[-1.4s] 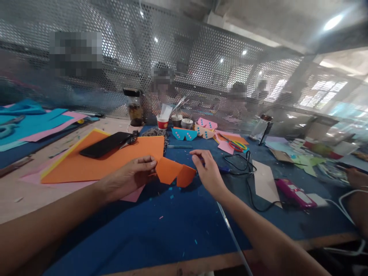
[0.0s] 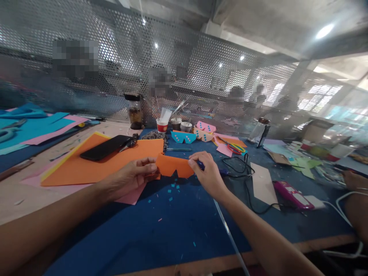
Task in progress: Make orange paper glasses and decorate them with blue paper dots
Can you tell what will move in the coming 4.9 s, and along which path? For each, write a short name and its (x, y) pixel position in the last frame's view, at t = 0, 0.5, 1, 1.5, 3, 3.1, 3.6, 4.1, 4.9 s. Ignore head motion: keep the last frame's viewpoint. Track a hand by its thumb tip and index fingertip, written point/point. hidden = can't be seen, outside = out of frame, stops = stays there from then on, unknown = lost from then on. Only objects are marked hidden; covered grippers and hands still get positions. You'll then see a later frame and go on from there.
orange paper glasses: (175, 166) (171, 160) (171, 160) (173, 159) (171, 162) (171, 162) (169, 165) (166, 166) (163, 168)
left hand: (157, 169)/(158, 162) (153, 163)/(150, 158) (153, 164)/(148, 158) (153, 164)/(152, 158) (155, 167)/(153, 162) (155, 167)/(154, 162) (161, 169)/(161, 165) (162, 173)/(161, 170) (161, 176)/(162, 170)
right hand: (190, 160)/(190, 165) (196, 154)/(198, 156) (191, 157)/(196, 161) (192, 157)/(196, 158) (190, 159)/(193, 158) (190, 159)/(193, 158) (189, 161)/(191, 159) (186, 164)/(189, 162) (179, 170)/(185, 164)

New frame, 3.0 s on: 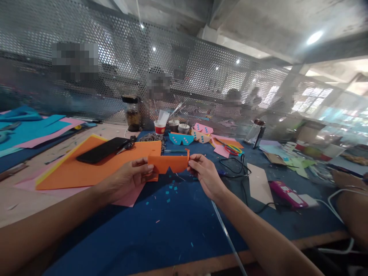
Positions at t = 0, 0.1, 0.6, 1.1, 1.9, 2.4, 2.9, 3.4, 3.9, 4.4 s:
orange paper glasses: (169, 163) (169, 163) (166, 166) (164, 168) (161, 170) (160, 167) (158, 165) (157, 164) (165, 157) (168, 158)
blue hot glue gun: (220, 175) (220, 175) (220, 175) (220, 175) (220, 175) (220, 175) (203, 168) (206, 161) (203, 160) (195, 168)
left hand: (152, 168)/(151, 164) (153, 169)/(152, 164) (159, 171)/(159, 166) (159, 174)/(159, 172) (159, 177)/(160, 171) (159, 174)/(159, 171) (158, 172)/(156, 169) (156, 170)/(154, 168) (166, 162)/(164, 161) (171, 164)/(170, 163)
right hand: (188, 160)/(190, 159) (188, 160)/(190, 159) (186, 162)/(188, 161) (184, 165)/(186, 163) (177, 171)/(183, 165) (188, 160)/(189, 161) (215, 174)/(210, 168) (213, 167)/(206, 158) (196, 169)/(196, 170) (188, 177)/(195, 181)

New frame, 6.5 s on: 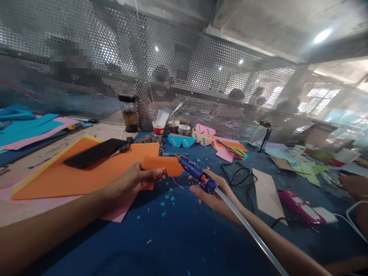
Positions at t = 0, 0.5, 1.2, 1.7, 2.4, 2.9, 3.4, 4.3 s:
blue hot glue gun: (198, 173) (193, 178) (192, 180) stops
right hand: (187, 189)/(191, 182) (189, 191)/(191, 188) (191, 192)/(200, 194) (191, 192)/(197, 192) (192, 193)/(195, 191) (192, 193)/(196, 192) stops

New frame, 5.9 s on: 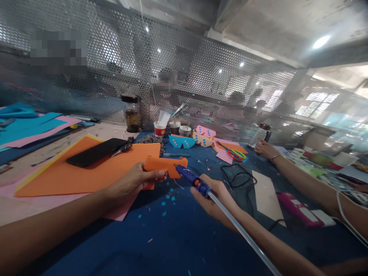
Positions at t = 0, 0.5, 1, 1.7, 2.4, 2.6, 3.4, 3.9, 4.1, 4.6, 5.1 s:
blue hot glue gun: (193, 179) (191, 181) (202, 172) (199, 176) (189, 183) (189, 183) (190, 182) (199, 179) (198, 178) (193, 181) (192, 182)
small blue paper dot: hidden hidden hidden hidden hidden hidden (171, 182) (167, 171) (171, 164) stops
left hand: (168, 172)/(165, 171) (168, 172)/(166, 171) (167, 170)/(166, 170) (163, 166)/(162, 167) (164, 168)/(164, 168) (164, 168)/(164, 167) stops
right hand: (193, 193)/(202, 194) (193, 194)/(200, 194) (193, 184)/(191, 181) (193, 191)/(196, 191) (185, 196)/(189, 196) (185, 196)/(189, 195) (185, 196)/(189, 195) (190, 193)/(190, 192) (190, 190)/(194, 189) (188, 192)/(192, 185) (194, 196)/(192, 186)

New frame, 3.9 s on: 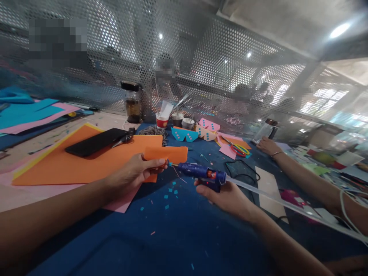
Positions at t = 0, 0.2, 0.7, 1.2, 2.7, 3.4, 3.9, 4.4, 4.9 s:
blue hot glue gun: (204, 173) (203, 173) (197, 175) (196, 176) stops
small blue paper dot: (170, 164) (175, 157) (174, 156) (174, 157) (175, 158) (173, 155) stops

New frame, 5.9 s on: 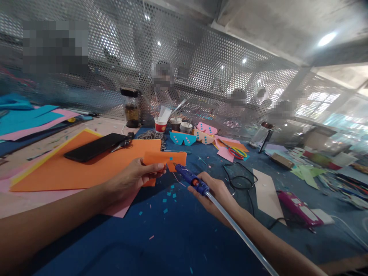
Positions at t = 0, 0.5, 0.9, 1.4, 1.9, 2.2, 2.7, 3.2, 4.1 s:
blue hot glue gun: (192, 179) (192, 180) (192, 180) (192, 179) (192, 179) (192, 180) (195, 178) (202, 175) (202, 178)
right hand: (192, 191)/(196, 187) (191, 190)/(196, 187) (190, 190)/(196, 187) (192, 191)/(197, 188) (194, 191)/(198, 189) (194, 191)/(198, 189) (191, 188)/(198, 188) (193, 183)/(199, 182) (195, 194)/(196, 194)

